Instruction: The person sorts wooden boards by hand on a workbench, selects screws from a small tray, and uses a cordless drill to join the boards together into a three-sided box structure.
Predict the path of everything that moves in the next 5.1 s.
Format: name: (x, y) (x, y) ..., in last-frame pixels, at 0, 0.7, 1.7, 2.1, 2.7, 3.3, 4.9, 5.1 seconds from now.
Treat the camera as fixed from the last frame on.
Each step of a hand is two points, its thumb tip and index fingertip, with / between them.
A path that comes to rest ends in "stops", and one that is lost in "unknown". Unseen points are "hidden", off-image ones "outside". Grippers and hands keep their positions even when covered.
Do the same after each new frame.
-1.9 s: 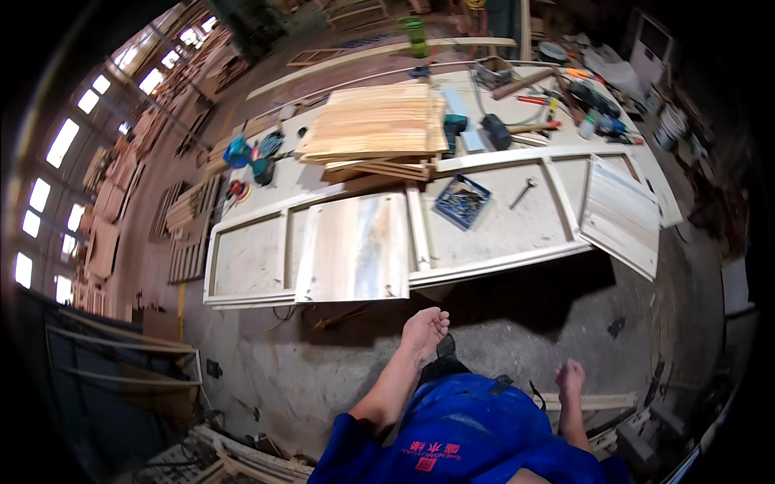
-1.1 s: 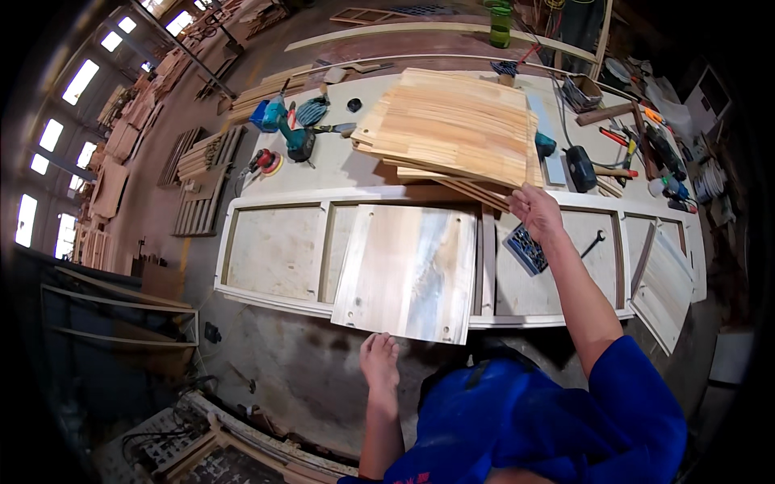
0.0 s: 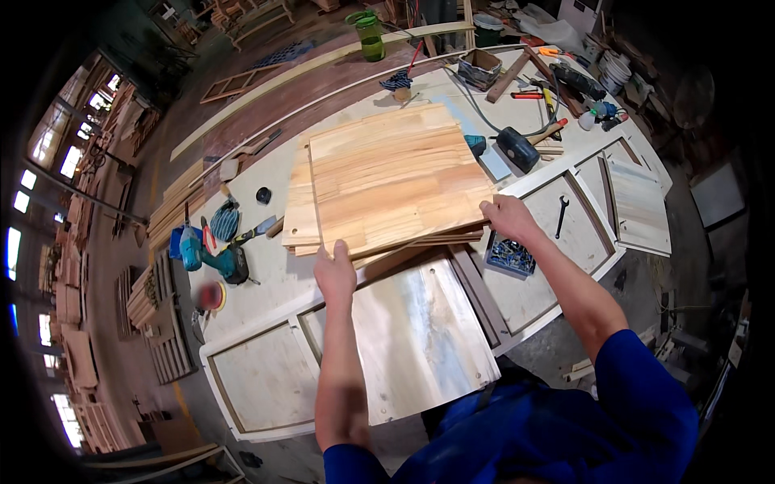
reddish pine board: (397, 173) (432, 236) (520, 290) (628, 268) (625, 229) (617, 208) (592, 224) (592, 224)
pine board with corner holes: hidden hidden (411, 240) (429, 304) (393, 357) (425, 342) (451, 320) (459, 308)
left hand: (339, 241)/(335, 241) (375, 290)/(365, 286) (400, 351)/(409, 337) (367, 376)/(373, 364) (351, 445)/(353, 424) (395, 446)/(390, 423) (413, 419)/(411, 403) (423, 412)/(417, 397)
right hand: (483, 203)/(490, 214) (494, 234)/(489, 233) (595, 292)/(581, 283) (673, 283)/(668, 277) (659, 223)/(655, 216) (648, 190)/(645, 191) (560, 238)/(545, 237) (553, 222)/(524, 235)

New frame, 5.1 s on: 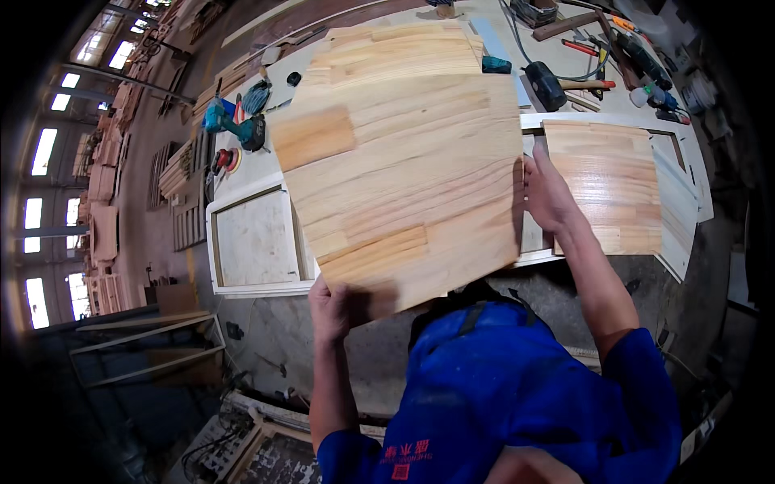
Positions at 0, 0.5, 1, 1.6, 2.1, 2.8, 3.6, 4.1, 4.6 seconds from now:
pine board with corner holes: (406, 191) (427, 244) (405, 236) (403, 253) (394, 257) (390, 240) (364, 239) (352, 248) (352, 248)
pale yellow pine board: (400, 54) (400, 54) (400, 54) (400, 54) (400, 54) (400, 54) (400, 54) (400, 54) (429, 71)
left hand: (339, 281)/(345, 269) (308, 252)/(276, 224) (292, 239)/(265, 218) (304, 254)/(315, 248) (318, 245)/(322, 245) (312, 245)/(315, 245) (301, 245)/(283, 242) (407, 148)/(404, 154) (410, 131)/(427, 137)
right hand: (539, 147)/(510, 155) (550, 171)/(506, 159) (513, 220)/(490, 185) (473, 260)/(456, 227) (442, 249)/(453, 247) (438, 224)/(439, 213) (480, 178)/(479, 175) (479, 90)/(490, 96) (486, 79)/(484, 87)

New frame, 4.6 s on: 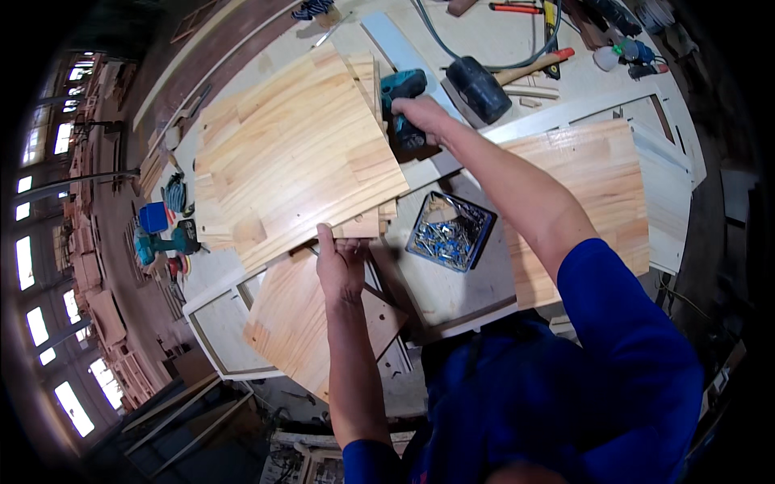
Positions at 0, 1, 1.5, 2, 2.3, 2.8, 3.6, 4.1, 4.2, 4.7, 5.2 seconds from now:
teal cordless drill: (403, 88) (585, 235) (557, 267) (561, 265) (568, 260) (562, 258) (563, 260) (551, 257) (550, 259) (504, 290) (435, 326)
blue-tipped metal screw: hidden hidden hidden hidden hidden hidden hidden hidden hidden (421, 248) (388, 277)
left hand: (315, 230)/(338, 224) (434, 230)/(435, 229) (438, 229)/(438, 226) (453, 221)/(440, 223) (449, 223)/(441, 225) (451, 224)/(441, 223) (446, 225)/(442, 223) (435, 220)/(432, 223) (429, 218)/(426, 219) (406, 246)/(406, 239) (371, 274)/(374, 268)
right hand: (388, 110)/(391, 116) (578, 252)/(570, 206) (548, 281)/(543, 244) (548, 281)/(543, 254) (552, 277)/(547, 252) (551, 274)/(544, 247) (550, 276)/(545, 252) (542, 274)/(537, 250) (542, 275)/(536, 251) (517, 299)/(508, 279) (473, 325)/(467, 307)

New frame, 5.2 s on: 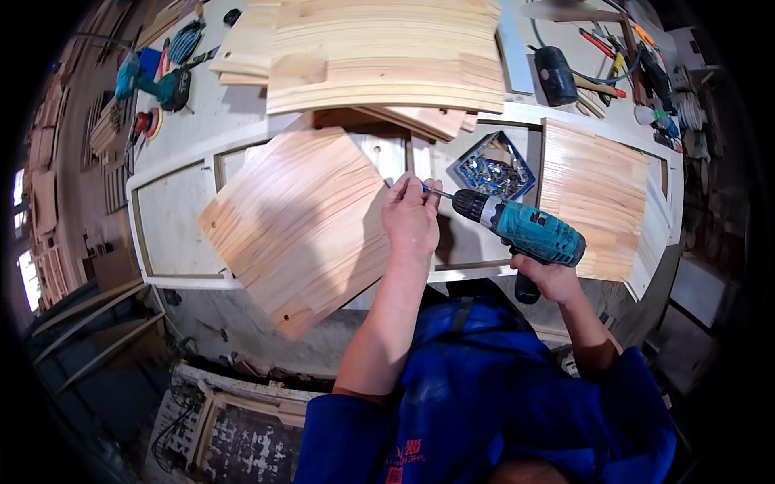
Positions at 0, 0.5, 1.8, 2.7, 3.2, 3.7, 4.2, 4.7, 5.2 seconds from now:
teal cordless drill: (528, 231) (504, 270) (491, 251) (486, 247) (475, 250) (463, 249) (476, 264) (578, 264) (577, 270)
blue-tipped metal screw: (427, 189) (417, 240) (414, 221) stops
left hand: (412, 179)/(414, 176) (408, 233)/(416, 233) (420, 221)/(433, 220) (415, 216)/(428, 219) (418, 218)/(431, 220) (420, 218)/(434, 220) (412, 225)/(432, 226) (486, 193)/(483, 184) (469, 179)/(473, 164)
right hand: (516, 261)/(513, 241) (504, 295)/(501, 258) (487, 286)/(488, 238) (484, 281)/(479, 231) (478, 281)/(469, 225) (467, 281)/(459, 221) (487, 295)/(484, 235) (568, 286)/(571, 269) (570, 294)/(576, 261)

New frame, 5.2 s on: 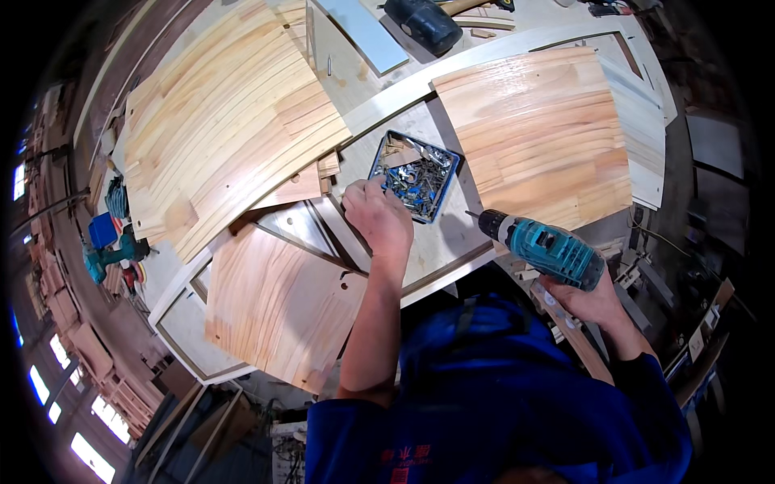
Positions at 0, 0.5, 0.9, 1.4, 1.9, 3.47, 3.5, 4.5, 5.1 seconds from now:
teal cordless drill: (547, 249) (544, 250) (535, 247) (460, 267) (403, 301) (244, 314) (245, 314) (166, 298) (157, 288)
blue-tipped metal screw: hidden hidden (360, 207) hidden hidden (235, 284) (233, 284) (233, 254) (229, 257)
left hand: (391, 196)/(384, 180) (391, 188)/(385, 181) (349, 210)/(350, 206) (315, 261)/(314, 253) (212, 261)/(214, 267) (222, 289)/(222, 277) (220, 289)/(221, 278) (228, 256)/(220, 244) (226, 259)/(217, 247)
right hand: (546, 284)/(545, 237) (544, 285)/(540, 241) (528, 283)/(525, 262) (463, 312)/(449, 289) (414, 339)/(399, 313) (268, 346)/(258, 321) (267, 344)/(257, 321) (184, 323)/(179, 304) (172, 315)/(169, 291)

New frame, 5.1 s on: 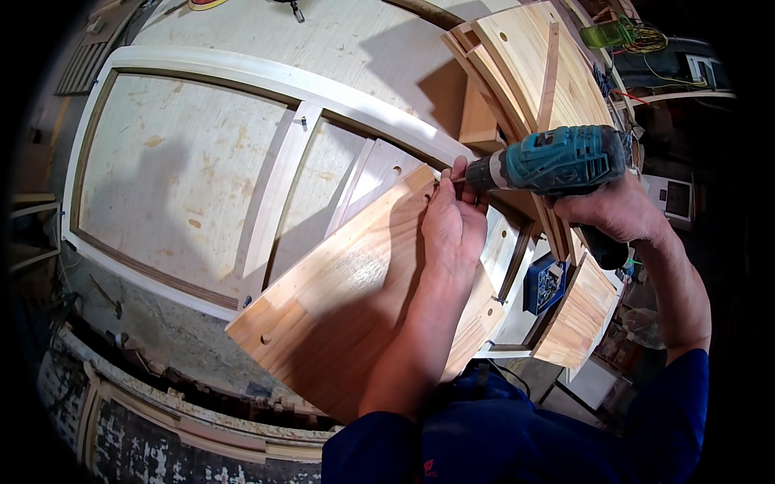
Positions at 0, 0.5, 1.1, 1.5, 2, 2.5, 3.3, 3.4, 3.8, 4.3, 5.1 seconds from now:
pine board with corner holes: (369, 294) (369, 294) (369, 294) (369, 294) (369, 294) (377, 296) (441, 308) stops
teal cordless drill: (553, 163) (549, 160) (543, 161) (540, 174) (575, 273) (543, 321) (556, 355) (554, 355) (550, 357) (554, 354) (570, 339)
blue-tipped metal screw: (446, 180) (444, 179) (444, 177) (445, 175) (426, 173) (426, 173) (426, 173) (426, 173) hidden hidden hidden
left hand: (441, 177)/(454, 162) (438, 176)/(450, 162) (439, 178)/(450, 163) (442, 176)/(451, 162) (386, 329)/(348, 308) (307, 365)/(285, 368) (520, 267)/(522, 265) (520, 270)/(523, 267) (525, 273)/(527, 270) (517, 279)/(519, 274) (521, 264)/(516, 266)
right hand: (563, 212)/(550, 182) (556, 209)/(545, 176) (557, 207)/(533, 168) (554, 211)/(525, 171) (578, 304)/(577, 261) (543, 341)/(540, 327) (549, 367)/(550, 359) (547, 367)/(548, 359) (544, 369)/(544, 362) (549, 366)/(548, 356) (563, 351)/(566, 339)

